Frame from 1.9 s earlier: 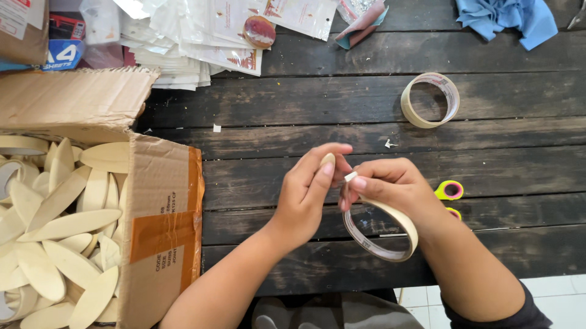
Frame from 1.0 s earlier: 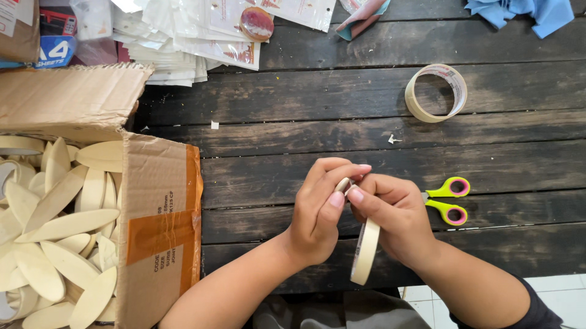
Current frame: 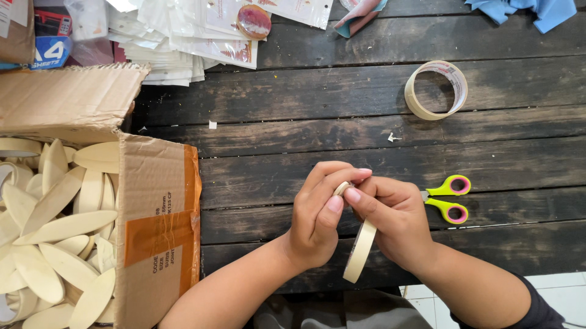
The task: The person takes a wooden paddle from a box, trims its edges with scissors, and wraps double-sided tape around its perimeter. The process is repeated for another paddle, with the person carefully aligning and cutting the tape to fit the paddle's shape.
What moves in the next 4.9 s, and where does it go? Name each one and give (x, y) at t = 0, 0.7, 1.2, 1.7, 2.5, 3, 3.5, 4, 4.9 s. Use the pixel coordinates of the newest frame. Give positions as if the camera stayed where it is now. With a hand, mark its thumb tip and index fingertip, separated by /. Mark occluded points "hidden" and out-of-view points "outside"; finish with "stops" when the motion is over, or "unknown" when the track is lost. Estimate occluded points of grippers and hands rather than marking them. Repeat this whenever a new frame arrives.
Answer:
narrow tape roll: (360, 248) (360, 249) (361, 250) (359, 250) (368, 233) (374, 224) (363, 221) (371, 237) (368, 245)
left hand: (332, 195)/(365, 169) (332, 196)/(365, 171) (334, 199)/(364, 174) (334, 200)/(363, 174) (351, 184)/(365, 163) (334, 169)/(349, 154) (341, 170)/(346, 159) (328, 166)/(333, 169) (332, 170)/(336, 171)
right hand: (349, 191)/(364, 219) (349, 190)/(365, 220) (350, 192)/(366, 222) (350, 194)/(376, 222) (358, 176)/(372, 204) (357, 180)/(362, 197) (349, 176)/(354, 195) (345, 189)/(344, 210) (344, 192)/(344, 216)

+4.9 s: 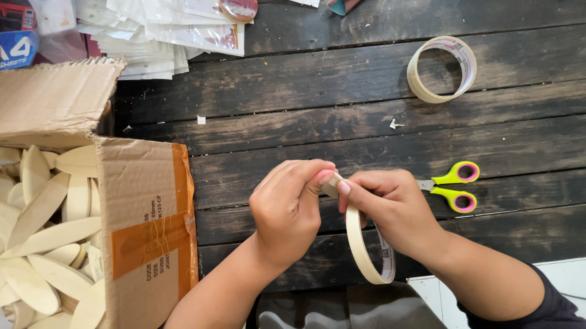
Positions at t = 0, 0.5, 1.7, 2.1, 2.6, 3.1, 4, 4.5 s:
oval wooden paddle: (330, 186) (329, 186) (319, 161) (316, 164) (316, 162) (323, 167) stops
narrow tape roll: (371, 242) (368, 243) (339, 211) (334, 215) (335, 214) (356, 221) (363, 239) (363, 245)
left hand: (328, 166)/(333, 167) (329, 168)/(334, 169) (311, 137)/(327, 141) (317, 152)/(327, 142) (324, 155)/(328, 143) (323, 151)/(329, 155) (322, 156)/(329, 157) (322, 157)/(331, 156)
right hand: (343, 186)/(344, 212) (343, 184)/(344, 212) (323, 157)/(326, 185) (323, 161)/(325, 188) (325, 159)/(326, 188) (336, 172)/(335, 188) (339, 191)/(339, 216) (341, 191)/(346, 222)

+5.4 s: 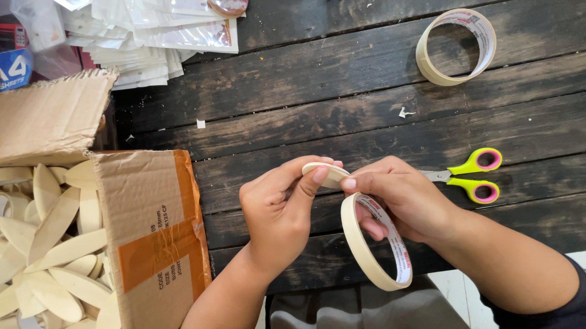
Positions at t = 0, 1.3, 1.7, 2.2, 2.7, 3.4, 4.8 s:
oval wooden paddle: (327, 175) (321, 179) (317, 176) (314, 173) (315, 171) (306, 168) (294, 180)
narrow tape roll: (376, 241) (345, 218) (350, 227) (347, 228) (347, 229) (344, 214) (370, 246)
left hand: (322, 164)/(330, 162) (317, 173)/(327, 170) (313, 170)/(321, 167) (315, 163)/(318, 161) (329, 171)/(321, 159) (322, 163)/(318, 170) (307, 170)/(312, 178)
right hand: (346, 186)/(351, 221) (336, 186)/(351, 214) (332, 184)/(352, 198) (334, 182)/(353, 204) (334, 179)/(335, 210) (341, 191)/(338, 166) (347, 205)/(335, 201)

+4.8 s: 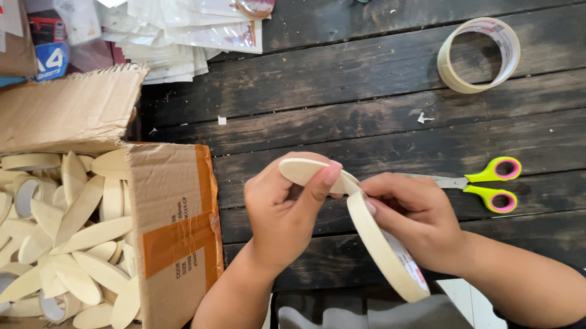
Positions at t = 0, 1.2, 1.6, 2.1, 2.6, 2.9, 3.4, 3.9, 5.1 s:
oval wooden paddle: (319, 176) (316, 175) (313, 175) (318, 173) (321, 175) (324, 176) (330, 191) (322, 184) (324, 158)
narrow tape roll: (388, 246) (396, 240) (398, 239) (380, 237) (380, 239) (388, 242) (387, 246) (368, 247) (377, 234)
left hand: (333, 167)/(335, 175) (340, 168)/(337, 168) (337, 170)/(334, 168) (340, 165)/(337, 165) (342, 170)/(340, 168) (343, 170)/(343, 170) (352, 190)/(352, 182) (350, 180)/(346, 175) (354, 166)/(353, 166)
right hand: (366, 205)/(354, 200) (368, 198)/(348, 195) (372, 197)/(349, 193) (369, 201)/(356, 194) (369, 199)/(353, 198) (371, 194)/(357, 211) (371, 200)/(359, 213) (368, 201)/(352, 201) (363, 191)/(347, 194)

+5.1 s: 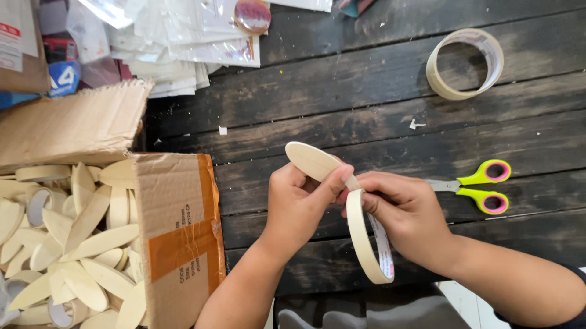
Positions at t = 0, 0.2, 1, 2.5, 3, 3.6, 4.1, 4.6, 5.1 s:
oval wooden paddle: (319, 164) (321, 166) (332, 170) (324, 177) (314, 168) (315, 174) (314, 169) (316, 178) (315, 175)
narrow tape roll: (371, 237) (382, 234) (392, 230) (387, 242) (404, 246) (400, 247) (406, 250) (398, 252) (392, 252)
left hand: (347, 171)/(347, 171) (348, 169)/(350, 176) (360, 171)/(366, 174) (347, 176)/(357, 178) (340, 171)/(352, 175) (344, 178)/(354, 180) (334, 170)/(347, 172) (337, 179)/(349, 180) (348, 183)/(348, 182)
right hand: (356, 195)/(342, 198) (363, 196)/(346, 201) (367, 192)/(356, 200) (378, 199)/(372, 216) (373, 209)/(356, 215) (378, 211)/(359, 213) (379, 214)/(360, 217) (376, 216)/(356, 216) (375, 217)/(355, 215)

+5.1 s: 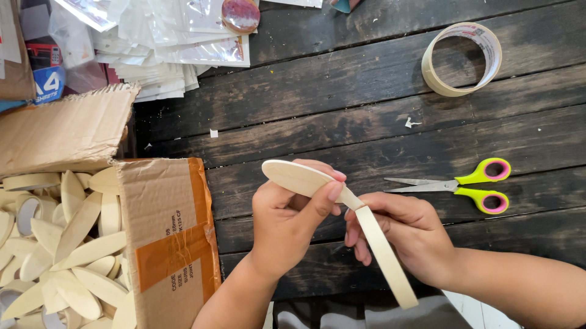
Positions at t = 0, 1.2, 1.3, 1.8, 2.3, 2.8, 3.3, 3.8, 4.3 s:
oval wooden paddle: (304, 180) (306, 177) (308, 176) (323, 181) (326, 180) (329, 188) (330, 186) (326, 187) (330, 190)
narrow tape roll: (386, 257) (390, 245) (391, 242) (383, 246) (403, 255) (415, 255) (408, 258) (405, 263) (409, 264)
left hand: (338, 188)/(338, 187) (312, 176)/(322, 157) (314, 176)/(324, 159) (328, 178)/(337, 169) (333, 176)/(339, 170) (332, 184)/(341, 177) (333, 183)/(343, 178) (344, 189)/(337, 178) (340, 184)/(363, 188)
right hand: (368, 221)/(348, 219) (368, 213)/(350, 215) (370, 214)/(353, 215) (360, 206)/(362, 225) (364, 208)/(383, 233) (361, 204)/(380, 241) (360, 208)/(374, 241) (357, 212)/(371, 247) (360, 212)/(371, 247)

